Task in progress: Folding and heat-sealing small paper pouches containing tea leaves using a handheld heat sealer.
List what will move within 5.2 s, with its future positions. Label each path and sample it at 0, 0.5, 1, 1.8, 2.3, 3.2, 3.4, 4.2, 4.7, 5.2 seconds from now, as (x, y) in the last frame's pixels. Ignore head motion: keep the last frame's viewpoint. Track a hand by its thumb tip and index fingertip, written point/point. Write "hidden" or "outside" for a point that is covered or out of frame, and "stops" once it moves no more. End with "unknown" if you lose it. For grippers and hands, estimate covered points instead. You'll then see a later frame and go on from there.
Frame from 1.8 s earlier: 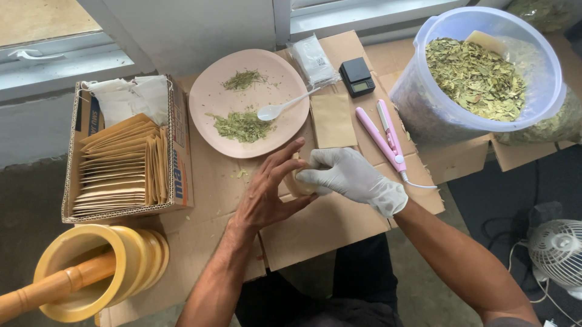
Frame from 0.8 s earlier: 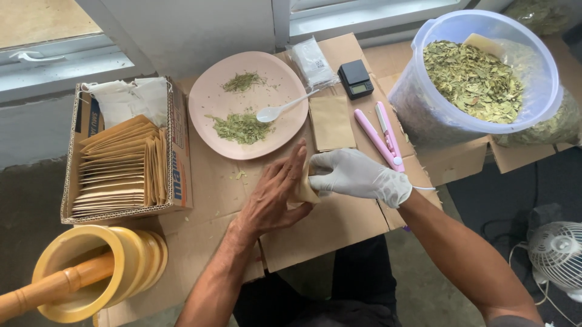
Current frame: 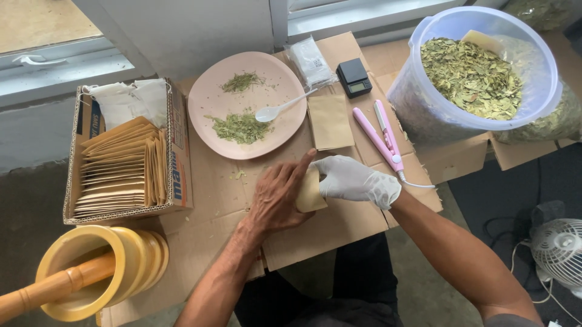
small brown paper pouch: (310, 191) (310, 192) (300, 181) (296, 177) (294, 175) (289, 170) (288, 171) (287, 170) (284, 170) (282, 170)
white filled tea bag: hidden hidden (334, 156) (317, 153) (314, 154) (307, 156) (305, 157) (294, 158) (291, 162) hidden
left hand: (313, 208)/(313, 151) (322, 212)/(316, 164) (317, 196)/(297, 157) (321, 193)/(288, 150) (318, 191)/(284, 149) (313, 184)/(277, 148) (311, 181)/(277, 148) (307, 178)/(275, 147) (298, 174)/(275, 146) (295, 171)/(277, 150)
right hand: (306, 195)/(309, 186) (317, 188)/(314, 187) (334, 153)/(329, 138) (318, 153)/(314, 125) (306, 157)/(313, 115) (294, 167)/(301, 158) (299, 172)/(307, 162) (294, 166)/(293, 153) (298, 173)/(293, 167) (287, 182)/(289, 172)

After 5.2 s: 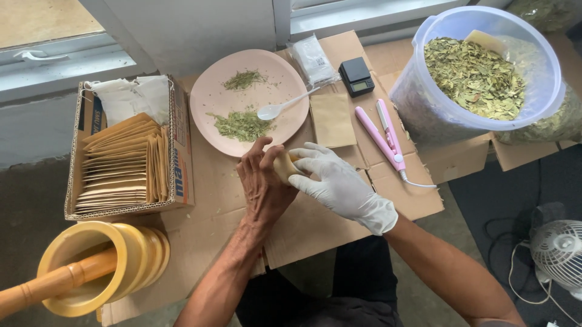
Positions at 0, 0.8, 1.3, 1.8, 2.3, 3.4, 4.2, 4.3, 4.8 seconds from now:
small brown paper pouch: (285, 168) (290, 164) (297, 172) (297, 173) (288, 164) (269, 153) (282, 164) (282, 164) (285, 170)
left hand: (298, 170)/(280, 148) (292, 174)/(284, 144) (306, 173)/(297, 152) (309, 176)/(298, 153) (303, 170)/(280, 141) (298, 164)/(254, 136) (275, 151)/(278, 145) (275, 151)/(277, 146) (279, 157)/(278, 153)
right hand: (290, 181)/(292, 170) (279, 187)/(280, 169) (285, 206)/(290, 184) (293, 209)/(296, 181) (289, 181)/(292, 171) (290, 150)/(285, 145) (300, 156)/(296, 148) (301, 160)/(301, 146) (294, 163)/(293, 151)

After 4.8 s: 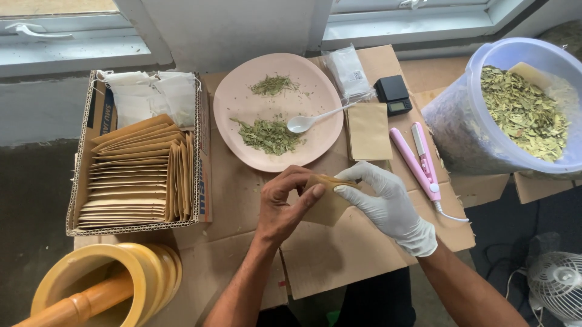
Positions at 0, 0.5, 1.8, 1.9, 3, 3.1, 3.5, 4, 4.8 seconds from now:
small brown paper pouch: (327, 199) (330, 200) (356, 202) (349, 213) (343, 219) (344, 219) (341, 223) (341, 220) (349, 218)
left hand: (325, 186)/(323, 181) (317, 184)/(327, 178) (354, 226)/(346, 172) (355, 230)/(353, 176) (363, 242)/(374, 205) (370, 244)/(379, 199) (358, 243)/(372, 209) (355, 236)/(367, 203) (337, 212)/(351, 179)
right hand: (334, 190)/(335, 177) (336, 197)/(338, 182) (377, 207)/(370, 193) (371, 212)/(364, 200) (359, 224)/(353, 210) (358, 228)/(356, 221) (350, 251)/(365, 233) (345, 251)/(362, 232) (383, 207)/(375, 229)

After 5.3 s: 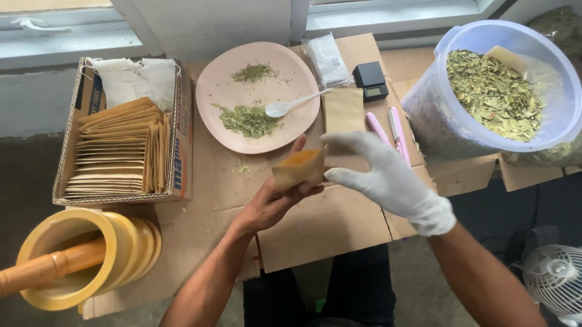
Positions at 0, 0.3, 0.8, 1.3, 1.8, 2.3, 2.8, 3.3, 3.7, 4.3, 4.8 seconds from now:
small brown paper pouch: (299, 171) (309, 175) (304, 198) (306, 183) (302, 194) (309, 201) (302, 200) (295, 197) (283, 193) (291, 174) (292, 162)
left hand: (307, 187)/(311, 146) (306, 175)/(326, 163) (296, 167)/(298, 168) (307, 179)/(303, 169) (304, 176)/(301, 179) (303, 175)/(301, 175) (294, 174)/(297, 165) (286, 166)/(288, 158) (274, 165)/(277, 157) (272, 165)/(279, 147) (276, 170)/(281, 157)
right hand: (326, 173)/(321, 138) (310, 163)/(314, 157) (307, 168)/(308, 168) (297, 195)/(300, 187) (294, 190)/(300, 190) (303, 179)/(303, 179) (311, 173)/(306, 166) (299, 177)/(293, 151) (285, 171)/(275, 152) (298, 157)/(294, 143) (376, 144)/(390, 117)

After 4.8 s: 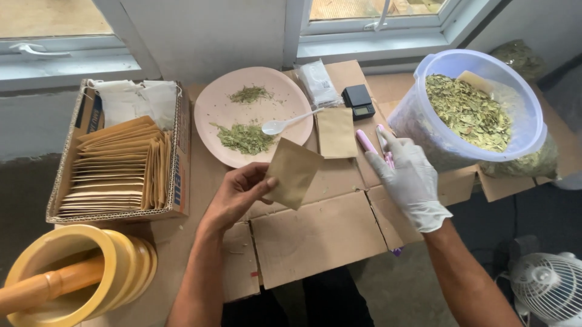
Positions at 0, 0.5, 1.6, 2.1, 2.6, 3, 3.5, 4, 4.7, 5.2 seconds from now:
small brown paper pouch: (292, 174) (291, 170) (298, 181) (299, 180) (296, 170) (290, 165) (290, 166) (285, 160) stops
pink handheld heat sealer: (379, 153) (384, 155) (327, 178) (325, 175) (322, 166) (319, 161) (319, 163) (315, 154) stops
left hand: (277, 180)/(280, 169) (276, 177)/(278, 166) (283, 185)/(287, 176) (285, 186)/(289, 176) (279, 175)/(282, 165) (274, 171)/(274, 160) (270, 170)/(272, 160) (263, 163)/(268, 155) (275, 174)/(274, 156) (269, 164)/(271, 153)
right hand: (369, 155)/(380, 130) (377, 167)/(395, 149) (322, 196)/(327, 163) (327, 188)/(328, 168) (319, 169)/(317, 163) (321, 158)/(326, 173) (322, 156)/(328, 174) (311, 154)/(307, 150) (307, 159)/(312, 142) (308, 159)/(313, 143)

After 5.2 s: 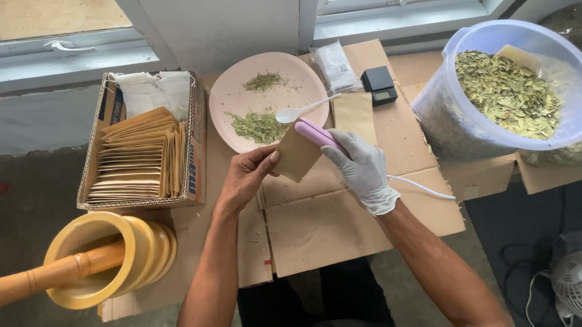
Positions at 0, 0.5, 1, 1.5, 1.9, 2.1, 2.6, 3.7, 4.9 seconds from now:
small brown paper pouch: (296, 152) (298, 156) (301, 156) (302, 156) (301, 158) (301, 156) (302, 158) (304, 165) (300, 168)
pink handheld heat sealer: (328, 142) (325, 143) (326, 142) (327, 144) (326, 143) (325, 144) (327, 145) (326, 150) (324, 154)
left hand: (280, 154)/(284, 143) (282, 157)/(286, 146) (282, 158)/(288, 148) (283, 157)/(287, 146) (285, 155)/(289, 144) (282, 157)/(285, 146) (280, 157)/(285, 148) (289, 160)/(295, 151) (285, 160)/(289, 156)
right hand: (322, 149)/(327, 132) (317, 151)/(320, 131) (319, 148)/(321, 132) (321, 148)/(323, 133) (320, 148)/(323, 132) (319, 149)/(322, 134) (327, 145)/(322, 149) (323, 157)/(324, 139) (319, 159)/(321, 143)

